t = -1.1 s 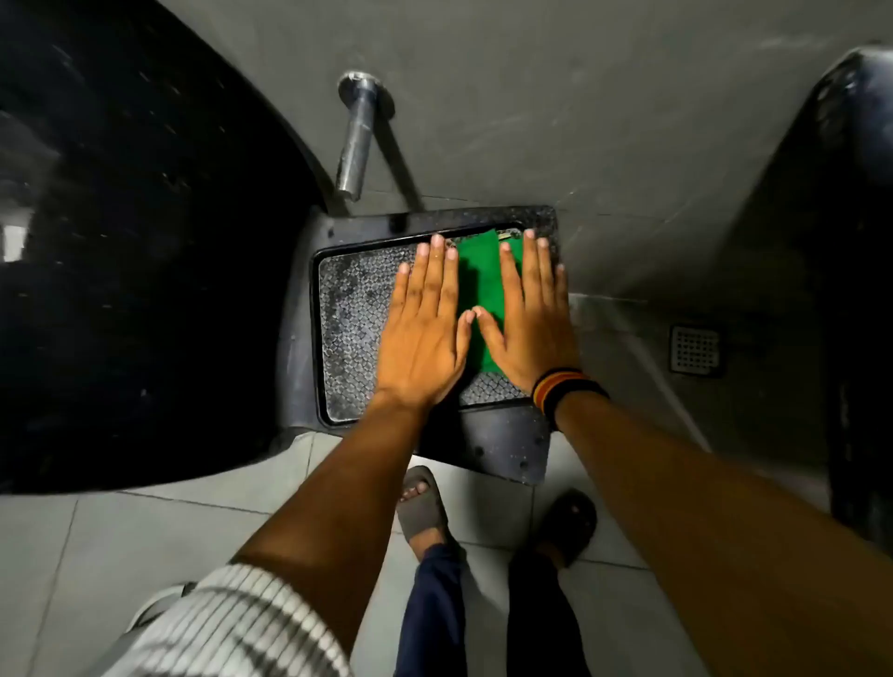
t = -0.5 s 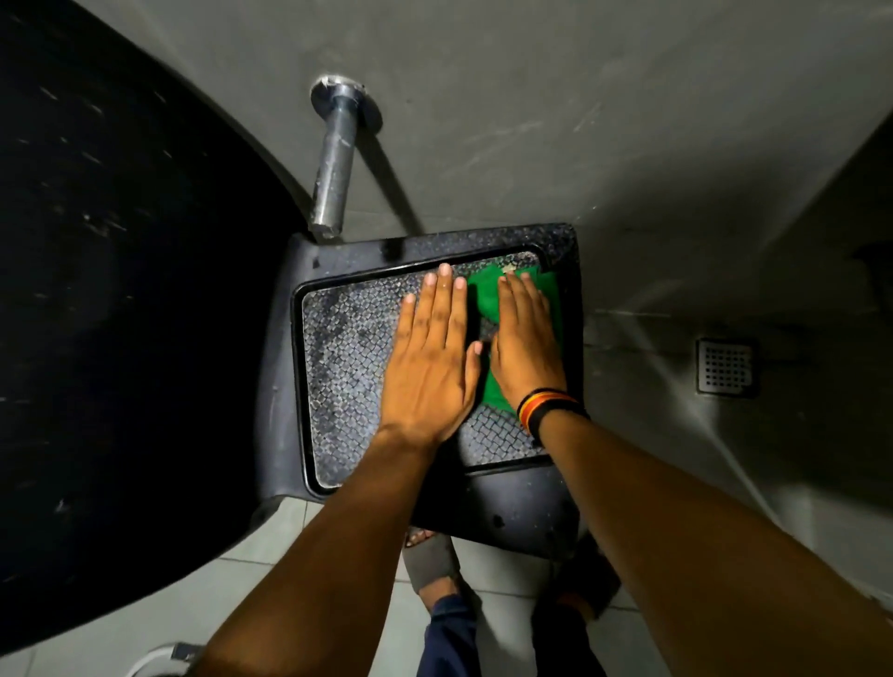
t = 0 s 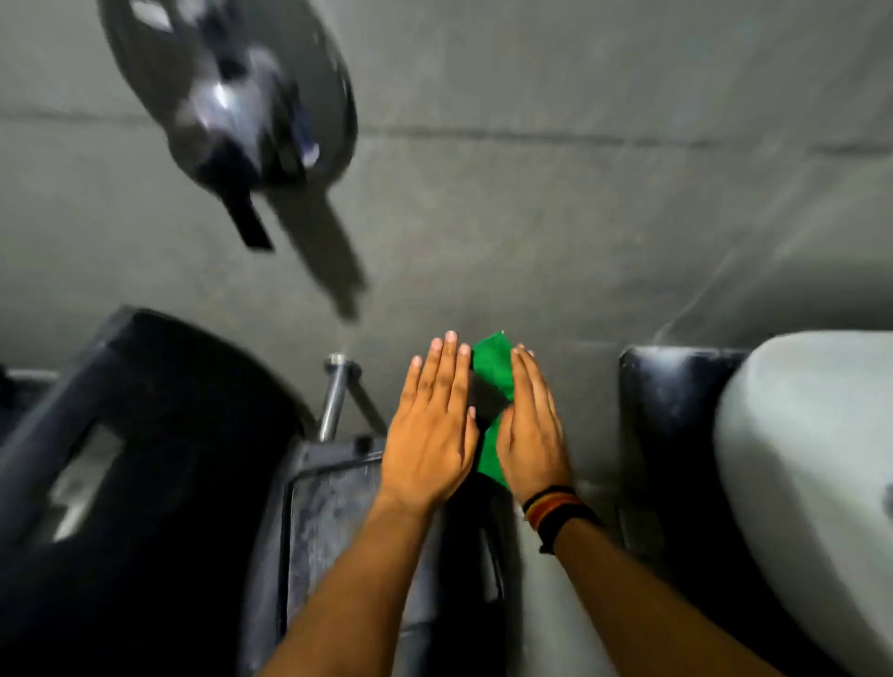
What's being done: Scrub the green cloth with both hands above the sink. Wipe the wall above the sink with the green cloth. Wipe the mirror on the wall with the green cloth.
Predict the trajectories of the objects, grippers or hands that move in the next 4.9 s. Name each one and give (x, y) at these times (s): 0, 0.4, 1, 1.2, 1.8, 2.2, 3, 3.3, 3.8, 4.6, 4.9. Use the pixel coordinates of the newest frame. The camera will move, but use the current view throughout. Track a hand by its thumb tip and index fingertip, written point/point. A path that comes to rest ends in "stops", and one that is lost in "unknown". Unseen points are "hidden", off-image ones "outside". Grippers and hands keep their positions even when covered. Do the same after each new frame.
green cloth: (497, 405) hidden hidden hidden outside hidden hidden hidden hidden hidden hidden

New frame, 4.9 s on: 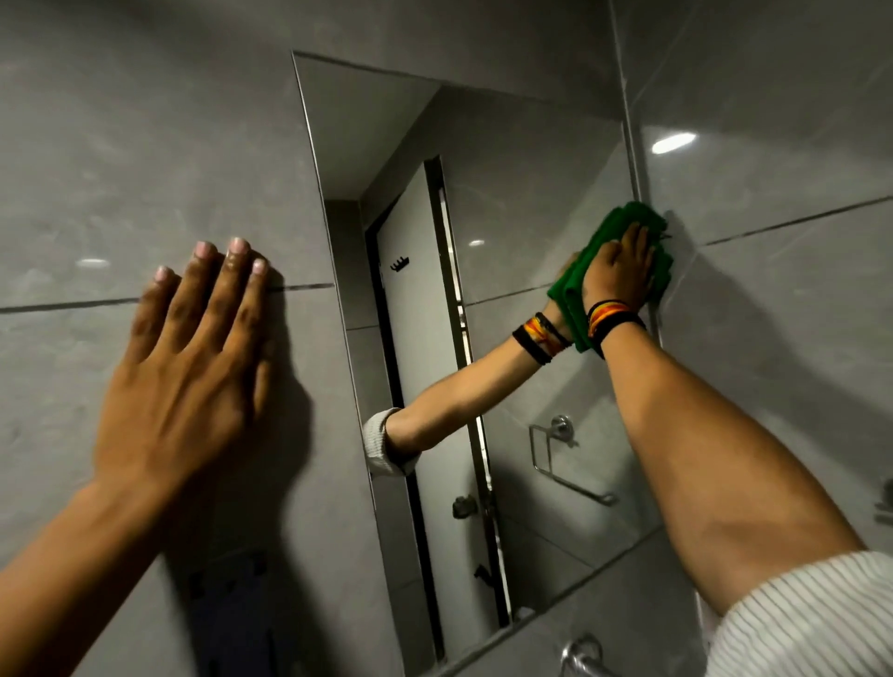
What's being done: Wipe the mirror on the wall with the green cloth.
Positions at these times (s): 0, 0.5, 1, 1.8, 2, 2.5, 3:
green cloth: (611, 272) (644, 488) (565, 523) (318, 591) (191, 435) (63, 486) outside
left hand: (270, 355)/(255, 267) (272, 349)/(255, 268) (268, 351)/(245, 258) (184, 443)/(159, 342) (15, 461)/outside outside outside
right hand: (619, 246)/(641, 226) (661, 465)/(680, 449) (567, 502)/(596, 465) (326, 599)/(323, 523) (209, 468)/(186, 367) (134, 534)/(40, 394) outside

